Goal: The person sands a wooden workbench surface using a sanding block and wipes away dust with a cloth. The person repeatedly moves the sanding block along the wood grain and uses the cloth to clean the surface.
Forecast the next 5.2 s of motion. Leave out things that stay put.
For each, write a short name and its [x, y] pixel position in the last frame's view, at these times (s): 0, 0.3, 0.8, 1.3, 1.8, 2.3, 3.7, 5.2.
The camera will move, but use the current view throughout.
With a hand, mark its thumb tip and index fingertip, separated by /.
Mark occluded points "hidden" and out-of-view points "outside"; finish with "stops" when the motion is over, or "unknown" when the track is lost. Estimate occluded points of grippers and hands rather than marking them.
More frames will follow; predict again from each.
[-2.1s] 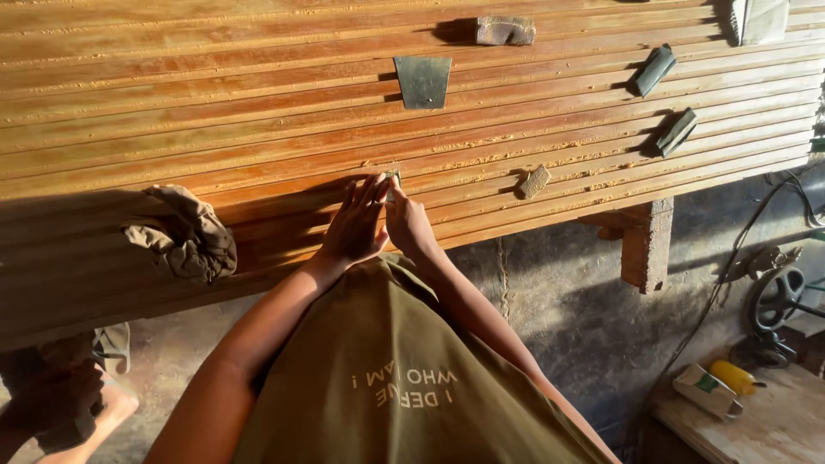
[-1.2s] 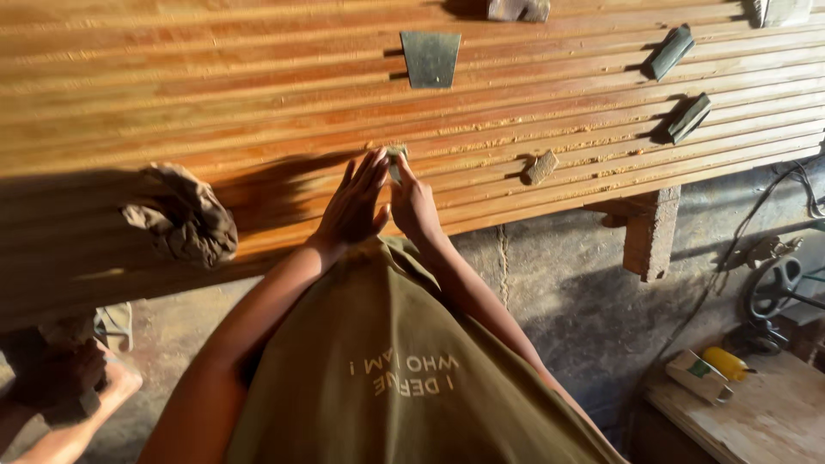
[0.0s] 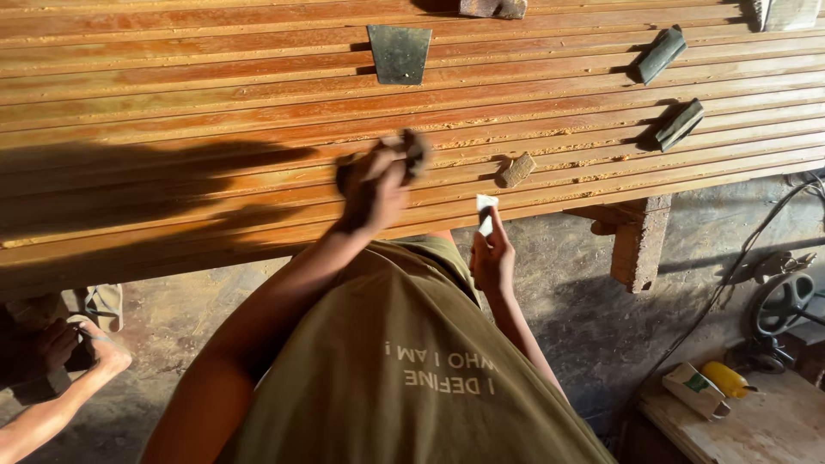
crumpled brown cloth: [384, 165] [233, 213] stops
narrow scraper with wooden handle: [486, 218] [389, 198] [351, 172] [346, 170] [344, 169] [346, 168] [360, 167] [356, 168]
left hand: [405, 171]/[409, 169] [266, 213]/[243, 179] [330, 212]/[338, 170] [334, 216]/[339, 170] [333, 216]/[338, 172] [335, 216]/[340, 171] [349, 213]/[354, 166] [346, 213]/[350, 164]
right hand: [477, 237]/[492, 207] [394, 218]/[397, 183] [350, 191]/[354, 159] [344, 191]/[347, 160] [342, 190]/[345, 159] [344, 189]/[347, 157] [360, 186]/[362, 156] [355, 186]/[356, 155]

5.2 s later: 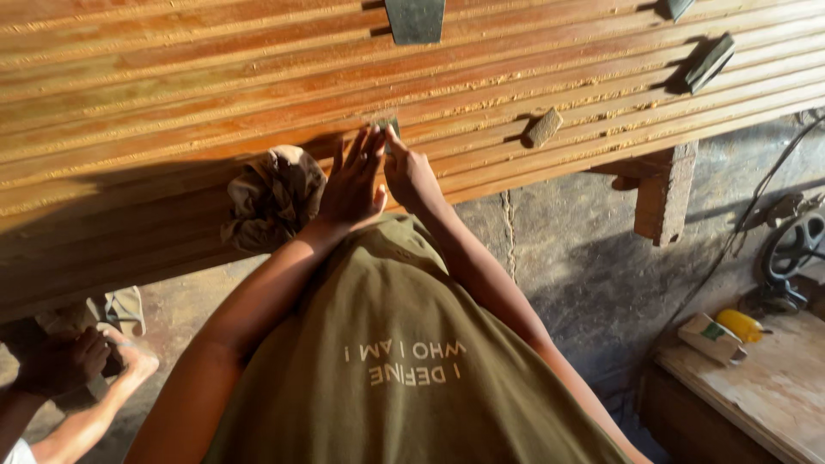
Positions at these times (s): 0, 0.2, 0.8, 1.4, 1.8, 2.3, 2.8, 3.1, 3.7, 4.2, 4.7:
crumpled brown cloth: [273, 196] [273, 196] [273, 196] [273, 196] [273, 196] [273, 196] [273, 196] [279, 192] [502, 141] [326, 199] [285, 197]
narrow scraper with wooden handle: [388, 134] [387, 133] [383, 134] [376, 130] [374, 138] [368, 139] [408, 134] [437, 168] [557, 165] [444, 141] [438, 129]
left hand: [380, 184]/[382, 130] [381, 185]/[382, 130] [378, 187]/[379, 134] [370, 187]/[371, 133] [369, 190]/[368, 135] [366, 186]/[363, 130] [352, 180]/[329, 124] [298, 221]/[257, 173] [493, 145]/[491, 139] [325, 193]/[322, 172] [421, 186]/[428, 133]
right hand: [389, 153]/[386, 119] [389, 153]/[385, 120] [384, 154]/[380, 119] [377, 156]/[375, 122] [373, 159]/[372, 125] [365, 155]/[364, 120] [405, 155]/[410, 119] [437, 188]/[441, 157] [541, 185]/[555, 151] [448, 151]/[446, 149] [432, 131]/[436, 148]

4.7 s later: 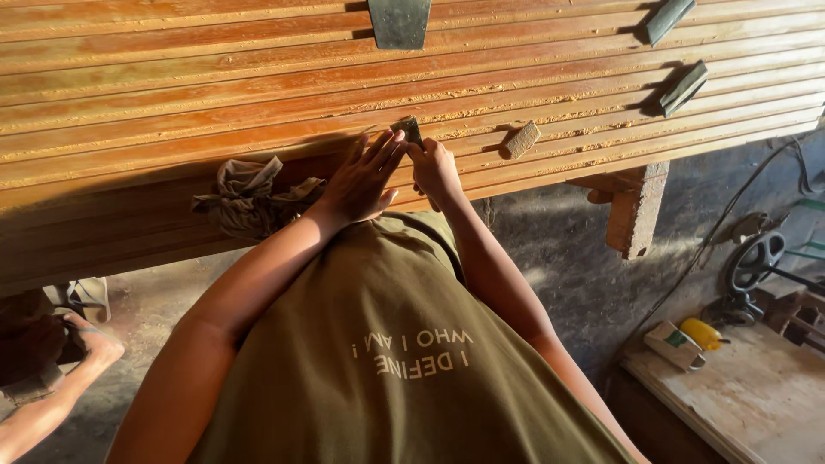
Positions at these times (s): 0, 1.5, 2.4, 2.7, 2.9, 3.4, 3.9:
crumpled brown cloth: [254, 198] [254, 198] [254, 198] [254, 198] [254, 198] [254, 198] [326, 176]
narrow scraper with wooden handle: [412, 139] [402, 134] [403, 138] [402, 138] [402, 134] [398, 130] [447, 171]
left hand: [393, 194]/[401, 143] [394, 182]/[394, 126] [396, 181]/[392, 127] [394, 183]/[391, 128] [395, 181]/[392, 127] [384, 182]/[381, 128] [333, 183]/[306, 147]
right hand: [407, 140]/[411, 157] [394, 132]/[392, 151] [393, 132]/[392, 152] [392, 127]/[389, 145] [392, 127]/[389, 146] [395, 122]/[393, 145] [447, 165]/[444, 181]

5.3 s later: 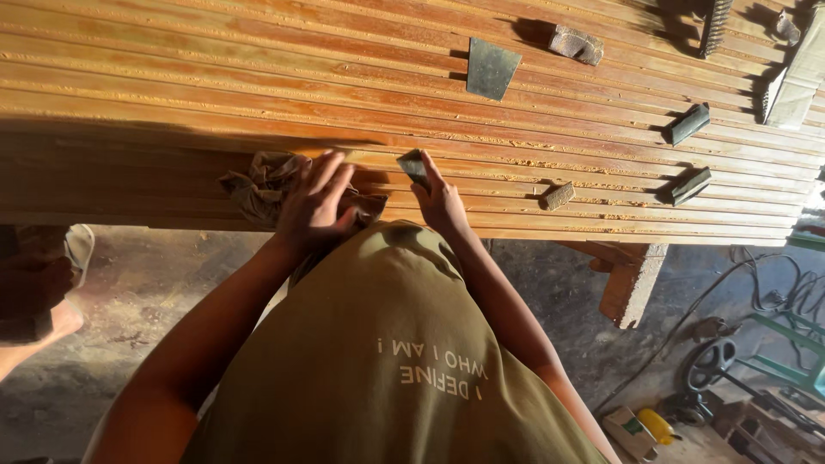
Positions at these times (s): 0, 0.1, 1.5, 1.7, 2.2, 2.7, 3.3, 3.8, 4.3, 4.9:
narrow scraper with wooden handle: [416, 171] [419, 162] [403, 116] [398, 123] [398, 119] [395, 123] [399, 116] [397, 120] stops
left hand: [353, 209]/[346, 164] [373, 203]/[370, 160] [377, 193]/[384, 154] [376, 191]/[383, 154] stops
right hand: [415, 185]/[424, 147] [422, 177]/[424, 141] [403, 123]/[410, 115] [400, 122]/[407, 119] [399, 115]/[406, 114] [399, 116]/[406, 114] [399, 110]/[409, 111] stops

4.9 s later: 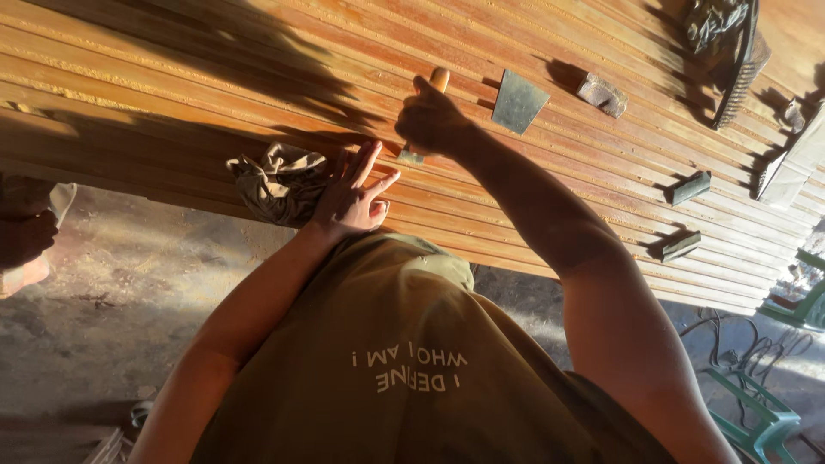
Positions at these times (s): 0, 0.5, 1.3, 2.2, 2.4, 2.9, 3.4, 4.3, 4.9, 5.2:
crumpled brown cloth: [278, 182] [278, 182] [481, 229] [353, 214] [317, 218] stops
narrow scraper with wooden handle: [415, 144] [417, 147] [530, 240] [412, 188] [397, 176] [353, 157] [331, 143] stops
left hand: [381, 205]/[398, 171] [384, 204]/[400, 167] [474, 234]/[489, 231] [377, 214]/[372, 171] [368, 221]/[367, 182] [338, 190]/[340, 167] [319, 179]/[322, 137] [316, 176]/[320, 131] stops
right hand: [418, 131]/[425, 135] [420, 133]/[425, 136] [532, 240]/[539, 241] [410, 205]/[415, 175] [395, 191]/[400, 163] [350, 175]/[359, 145] [322, 160]/[339, 133] [319, 153]/[335, 130] stops

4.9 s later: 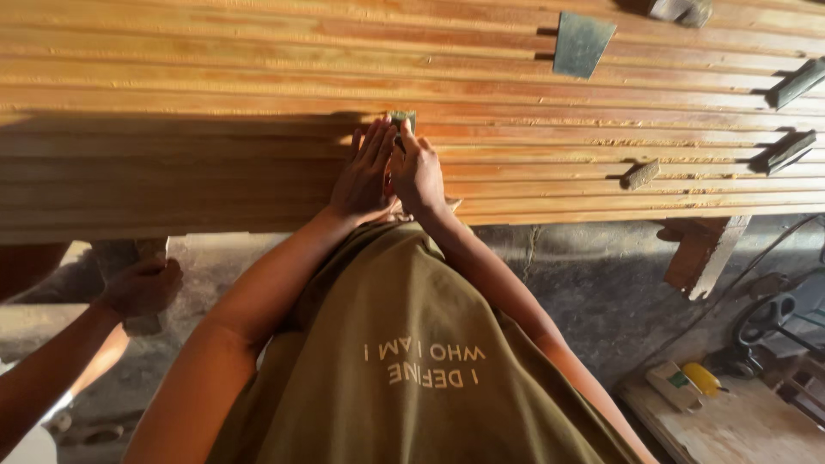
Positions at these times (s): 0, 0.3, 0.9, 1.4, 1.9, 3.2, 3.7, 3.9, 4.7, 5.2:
crumpled brown cloth: [396, 211] [396, 211] [396, 211] [396, 211] [396, 211] [396, 211] [396, 211] [397, 200] [370, 83] [476, 259]
narrow scraper with wooden handle: [402, 130] [402, 131] [402, 131] [402, 131] [401, 131] [403, 129] [403, 120] [443, 136] [527, 214] [556, 203]
left hand: [400, 177]/[391, 127] [399, 177]/[391, 126] [400, 177]/[390, 126] [400, 176]/[390, 125] [396, 173]/[388, 125] [395, 173]/[388, 122] [398, 167]/[392, 113] [404, 210]/[413, 159] [406, 123]/[390, 100] [476, 262]/[488, 243]
right hand: [397, 149]/[405, 121] [396, 145]/[405, 120] [396, 147]/[405, 119] [395, 145]/[405, 119] [393, 146]/[404, 120] [394, 142]/[405, 117] [397, 136]/[404, 112] [438, 151]/[446, 125] [513, 219]/[532, 206] [536, 211]/[568, 194]

